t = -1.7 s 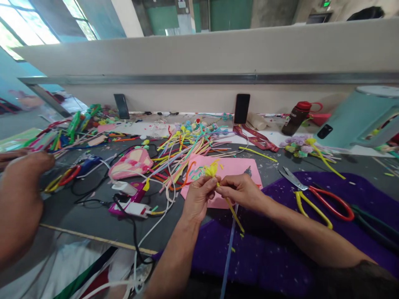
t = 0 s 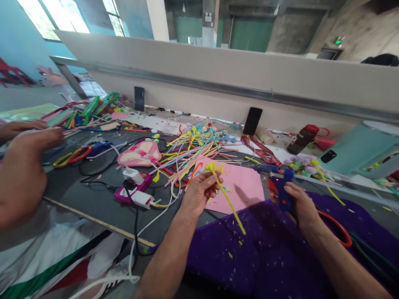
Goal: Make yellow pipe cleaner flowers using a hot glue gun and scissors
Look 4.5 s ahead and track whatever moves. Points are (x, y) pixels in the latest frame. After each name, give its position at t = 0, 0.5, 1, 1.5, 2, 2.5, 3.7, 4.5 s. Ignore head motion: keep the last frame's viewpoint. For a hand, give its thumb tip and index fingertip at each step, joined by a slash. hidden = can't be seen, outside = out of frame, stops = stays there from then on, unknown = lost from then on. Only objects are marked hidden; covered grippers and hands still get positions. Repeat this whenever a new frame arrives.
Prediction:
blue hot glue gun: (281, 179) (264, 184) (250, 175) (251, 181) stops
right hand: (281, 187)/(269, 184) (262, 200)/(254, 198) (249, 190)/(240, 188) (251, 196)/(247, 198) (251, 195)/(250, 198) (250, 196)/(247, 195) (251, 197)/(244, 189) (251, 196)/(246, 191)

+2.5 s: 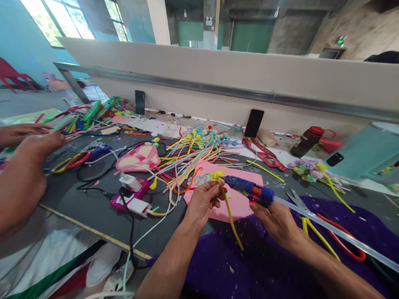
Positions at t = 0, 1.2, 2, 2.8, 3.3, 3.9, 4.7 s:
yellow pipe cleaner flower: (226, 198) (224, 199) (222, 198) (223, 199) (219, 195) (213, 190) (214, 194)
blue hot glue gun: (253, 190) (253, 193) (254, 191) (254, 191) (262, 177) (259, 198) (250, 200)
left hand: (222, 186)/(223, 185) (221, 185)/(223, 187) (221, 185)/(223, 185) (221, 185)/(223, 185) (217, 182)/(219, 181) (210, 178)/(211, 177) (213, 182)/(216, 180)
right hand: (253, 206)/(249, 204) (253, 207)/(246, 198) (254, 207)/(249, 200) (254, 206)/(250, 204) (262, 189)/(257, 198) (266, 198)/(265, 207) (223, 172)/(222, 170)

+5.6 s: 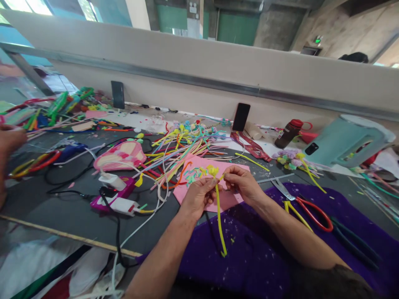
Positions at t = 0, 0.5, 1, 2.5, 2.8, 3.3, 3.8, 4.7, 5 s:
yellow pipe cleaner flower: (218, 194) (217, 194) (219, 195) (215, 201) (214, 201) (215, 203) (213, 206) (212, 203) (217, 196)
left hand: (218, 180)/(219, 185) (219, 181)/(216, 186) (222, 184)/(220, 188) (221, 188)/(219, 192) (221, 187)/(223, 191) (225, 192)/(227, 199) (226, 193)/(228, 200) (223, 191)/(227, 196) (220, 183)/(222, 186)
right hand: (225, 176)/(227, 176) (223, 181)/(222, 182) (225, 182)/(225, 184) (226, 186)/(226, 187) (237, 177)/(235, 178) (236, 186)/(232, 188) (234, 187)/(232, 190) (237, 184)/(229, 182) (229, 182)/(226, 174)

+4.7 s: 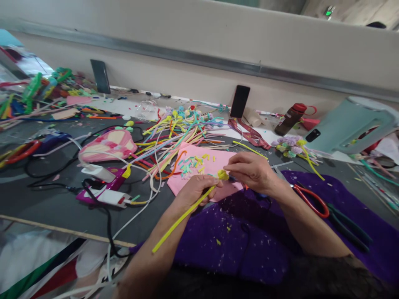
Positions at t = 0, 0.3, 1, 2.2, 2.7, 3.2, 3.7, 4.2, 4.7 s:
yellow pipe cleaner flower: (206, 194) (211, 187) (215, 190) (214, 188) (208, 189) (190, 182) (182, 180) (187, 181) (185, 179)
left hand: (218, 181)/(222, 187) (214, 173)/(217, 176) (219, 177)/(219, 181) (216, 175)/(218, 178) (212, 175)/(215, 179) (192, 166)/(193, 168) (184, 162)/(184, 164) (189, 162)/(190, 165) (186, 163)/(188, 165)
right hand: (233, 174)/(224, 172) (223, 172)/(221, 164) (219, 175)/(217, 174) (216, 181)/(216, 178) (230, 161)/(228, 169) (231, 163)/(230, 165) (220, 188)/(225, 199) unknown

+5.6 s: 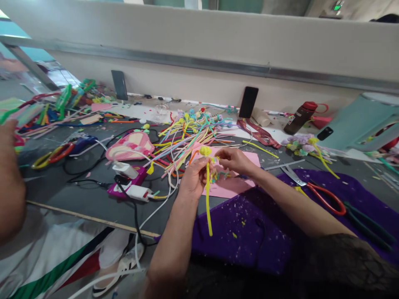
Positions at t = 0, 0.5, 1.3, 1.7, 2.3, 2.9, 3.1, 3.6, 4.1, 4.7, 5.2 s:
yellow pipe cleaner flower: (208, 176) (221, 180) (224, 181) stops
blue hot glue gun: (262, 170) (262, 170) (262, 170) (262, 170) (262, 170) (258, 170) (264, 161) (261, 160) (259, 168) (249, 166) (247, 171)
left hand: (209, 159)/(211, 161) (223, 163)/(223, 167) (226, 167)/(225, 172) (227, 168)/(228, 171) (226, 166)/(223, 170) (226, 166)/(226, 171) (226, 166)/(226, 171) (225, 167)/(226, 173) (225, 167)/(223, 170) stops
right hand: (221, 161)/(216, 160) (231, 159)/(231, 161) (230, 164)/(230, 168) (231, 163)/(232, 168) (256, 158)/(257, 164) (265, 180)/(267, 180) (267, 176)/(265, 174) (267, 172)/(262, 170) (260, 183)/(254, 179) (248, 182)/(250, 158) (246, 183)/(249, 160)

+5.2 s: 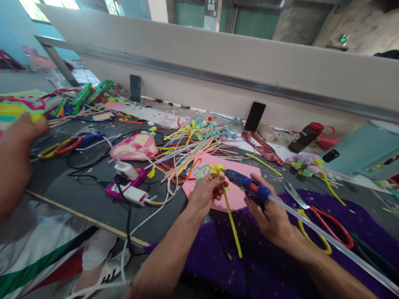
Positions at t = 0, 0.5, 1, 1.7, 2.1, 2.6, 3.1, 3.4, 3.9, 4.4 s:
yellow pipe cleaner flower: (226, 195) (226, 196) (225, 196) (223, 195) (224, 197) (224, 197) (223, 199) (222, 199) (226, 203) (229, 206)
blue hot glue gun: (251, 187) (249, 187) (248, 189) (249, 189) (251, 188) (251, 189) (259, 175) (254, 181) stops
left hand: (226, 178)/(225, 182) (226, 179)/(224, 183) (226, 179)/(224, 183) (227, 178)/(225, 184) (228, 179)/(225, 185) (228, 180)/(225, 185) (228, 182)/(227, 189) (227, 183)/(227, 190) (236, 189)/(234, 194) (240, 191)/(237, 202)
right hand: (247, 200)/(252, 175) (247, 201)/(248, 179) (247, 202)/(248, 180) (248, 202)/(249, 180) (250, 202)/(251, 181) (250, 203)/(250, 181) (261, 181)/(259, 185) (257, 187)/(261, 195) (250, 188)/(246, 182) (248, 192)/(240, 190)

